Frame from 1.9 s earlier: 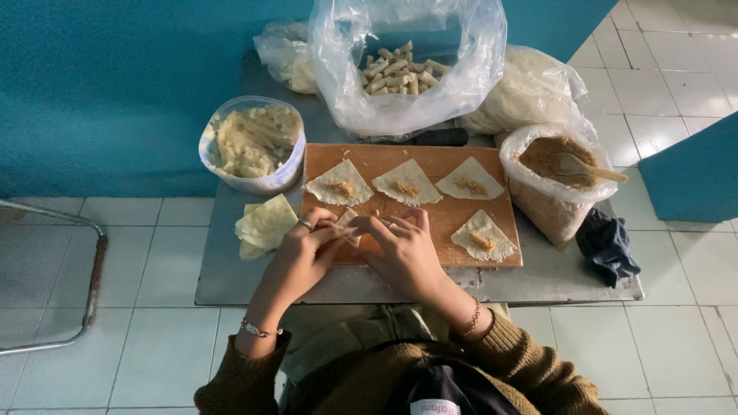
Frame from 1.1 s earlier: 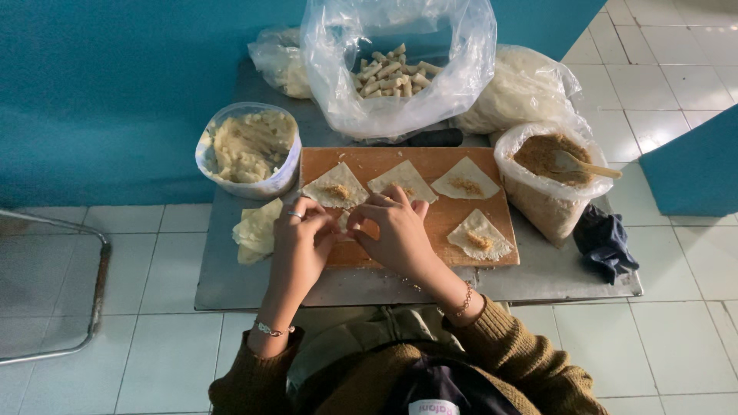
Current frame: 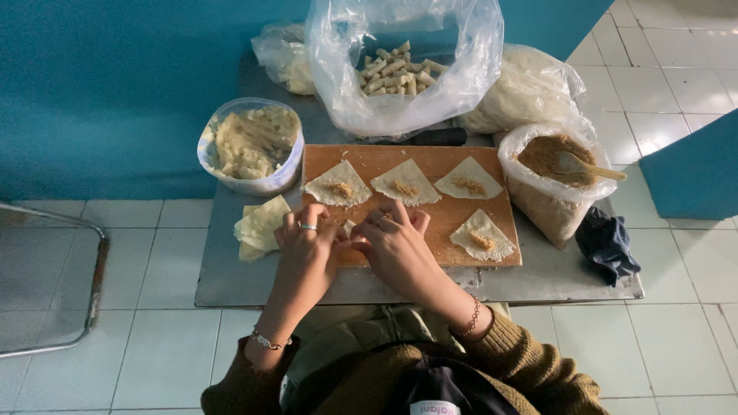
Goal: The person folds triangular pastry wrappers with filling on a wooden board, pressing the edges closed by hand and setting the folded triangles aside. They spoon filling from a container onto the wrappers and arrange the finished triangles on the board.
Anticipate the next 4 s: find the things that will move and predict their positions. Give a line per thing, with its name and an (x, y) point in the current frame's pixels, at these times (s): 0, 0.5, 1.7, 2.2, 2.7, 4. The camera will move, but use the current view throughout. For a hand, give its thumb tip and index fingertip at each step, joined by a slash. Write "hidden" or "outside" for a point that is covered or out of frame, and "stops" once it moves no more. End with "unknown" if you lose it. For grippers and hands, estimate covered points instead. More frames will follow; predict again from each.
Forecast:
left hand: (335, 249)/(337, 238) (340, 251)/(340, 236) (332, 238)/(341, 223) (333, 231)/(348, 215) (315, 213)/(316, 201) (464, 238)/(469, 228)
right hand: (354, 250)/(354, 237) (357, 245)/(355, 238) (366, 248)/(355, 224) (367, 237)/(350, 216) (349, 238)/(347, 225) (502, 250)/(506, 242)

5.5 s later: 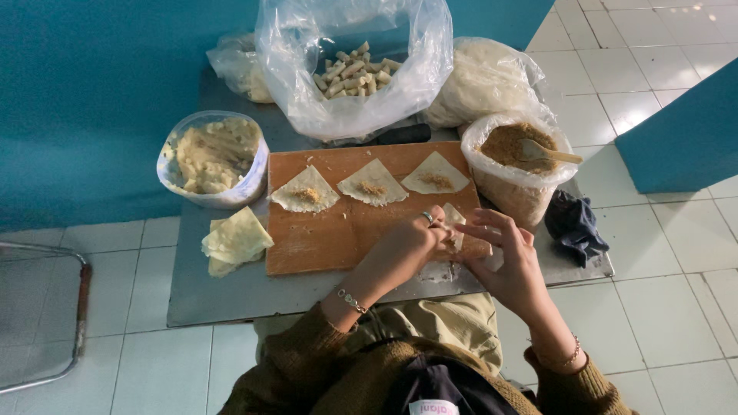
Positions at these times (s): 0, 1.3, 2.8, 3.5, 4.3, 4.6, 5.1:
filled pastry wrapper: (453, 231) (451, 232) (446, 224) (449, 222) (447, 220) stops
left hand: (437, 241)/(444, 237) (447, 249)/(448, 238) (443, 233)/(443, 224) (443, 245)/(439, 231) (433, 238)/(441, 226) (438, 226)/(441, 218) (439, 230)/(447, 216)
right hand: (459, 260)/(475, 217) (465, 256)/(463, 243) (460, 239)/(463, 227) (456, 245)/(455, 233) (456, 238)/(454, 228) (455, 237)/(459, 224) (465, 242)/(451, 223)

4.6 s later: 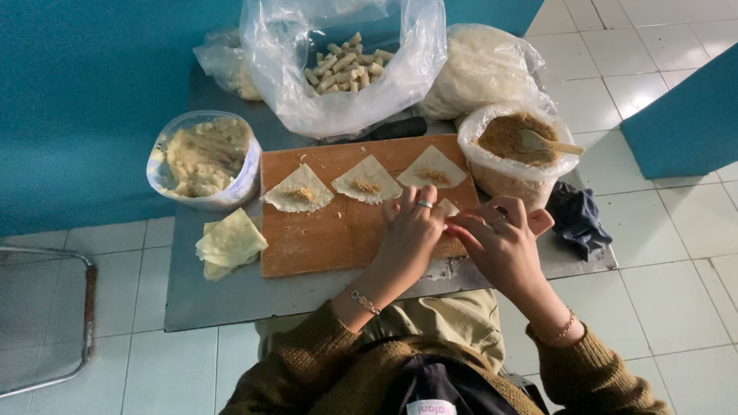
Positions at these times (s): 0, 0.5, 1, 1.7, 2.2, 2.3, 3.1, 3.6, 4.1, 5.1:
filled pastry wrapper: (446, 213) (446, 210) (447, 207) (438, 197) (439, 193) (440, 192) hidden hidden hidden hidden
left hand: (438, 221)/(441, 213) (438, 225)/(447, 210) (435, 220)/(445, 201) (375, 235)/(373, 208) (333, 229)/(330, 207) (331, 228)/(328, 206) (396, 171)/(396, 173) (404, 173)/(408, 173) (404, 170)/(409, 155) (427, 159)/(436, 141)
right hand: (455, 232)/(459, 218) (465, 236)/(451, 217) (463, 228)/(447, 208) (466, 208)/(441, 180) (449, 203)/(447, 192) (450, 200)/(449, 187) (462, 172)/(465, 163) (457, 176)/(465, 169) (455, 169)/(455, 156) (449, 173)/(462, 134)

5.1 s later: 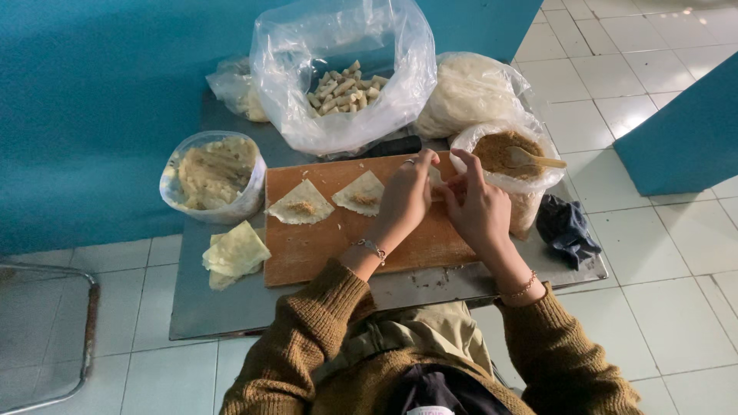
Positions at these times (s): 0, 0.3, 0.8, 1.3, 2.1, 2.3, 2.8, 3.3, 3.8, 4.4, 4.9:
filled pastry wrapper: (436, 184) (439, 184) (430, 183) (430, 181) (428, 176) (427, 176) (428, 175) (426, 172) stops
left hand: (424, 176)/(432, 159) (427, 180)/(437, 168) (412, 185)/(422, 178) (417, 190)/(423, 190) (424, 183)/(415, 183) (422, 177)/(416, 176) (413, 191)/(415, 192) (410, 178)/(418, 178) (416, 179)/(416, 182) (412, 179)/(414, 180) (410, 176)/(415, 180)
right hand: (445, 189)/(456, 151) (448, 187)/(464, 141) (445, 187)/(439, 146) (446, 197)/(441, 152) (436, 185)/(438, 177) stops

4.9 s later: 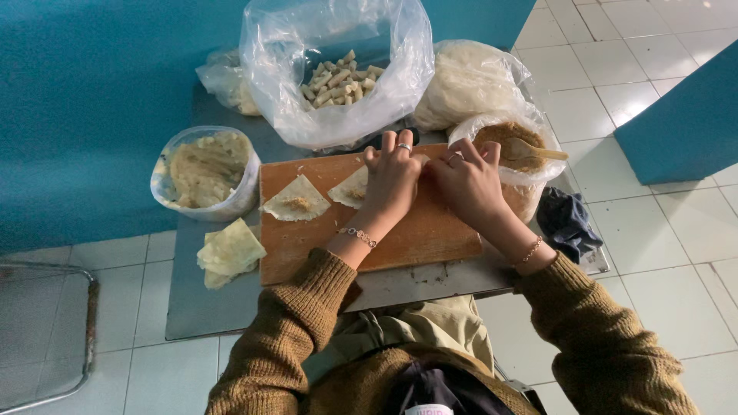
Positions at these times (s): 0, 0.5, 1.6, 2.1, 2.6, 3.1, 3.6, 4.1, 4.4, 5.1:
filled pastry wrapper: (423, 160) (423, 160) (401, 174) hidden hidden hidden hidden hidden hidden hidden
left hand: (408, 169)/(414, 173) (411, 168)/(413, 168) (335, 189)/(326, 185) (335, 191)/(337, 190) (359, 180)/(354, 178) (364, 178)/(370, 170) (358, 187)/(364, 170) (363, 195)/(364, 191) (365, 190)/(363, 187) (368, 177)/(370, 175)
right hand: (438, 176)/(434, 166) (440, 178)/(430, 161) (405, 170)/(396, 162) (401, 177)/(403, 170) (394, 195)/(402, 191) (391, 185)/(398, 159) (381, 183)/(377, 155) (379, 208)/(375, 162) (372, 197)/(371, 166) (375, 190)/(378, 184)

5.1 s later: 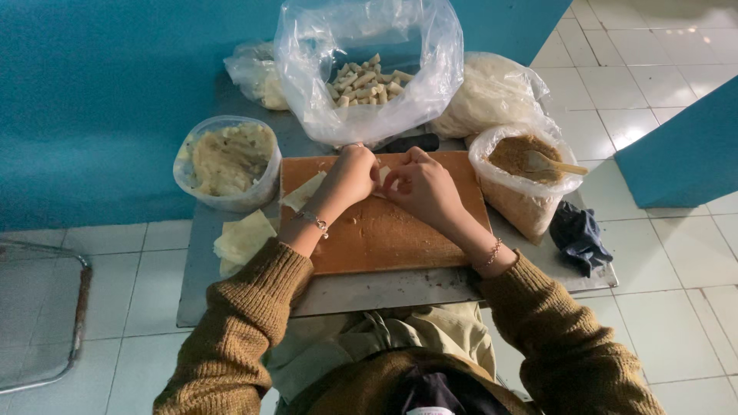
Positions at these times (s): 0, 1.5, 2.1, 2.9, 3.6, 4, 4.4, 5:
filled pastry wrapper: (382, 181) (382, 176) (382, 174) (385, 172) (383, 162) (383, 161) (359, 175) hidden
left hand: (380, 179)/(382, 177) (370, 183)/(369, 183) (371, 183)/(366, 184) (380, 174)/(384, 172) (304, 210)/(313, 186) (297, 212)/(290, 198) (291, 204)/(281, 193) (292, 195)/(290, 199)
right hand: (386, 192)/(390, 187) (387, 195)/(385, 192) (391, 191)/(383, 184) (401, 182)/(391, 172) (394, 171)/(396, 150) (389, 165)/(391, 155) (362, 178)/(366, 167) (351, 204)/(364, 196)

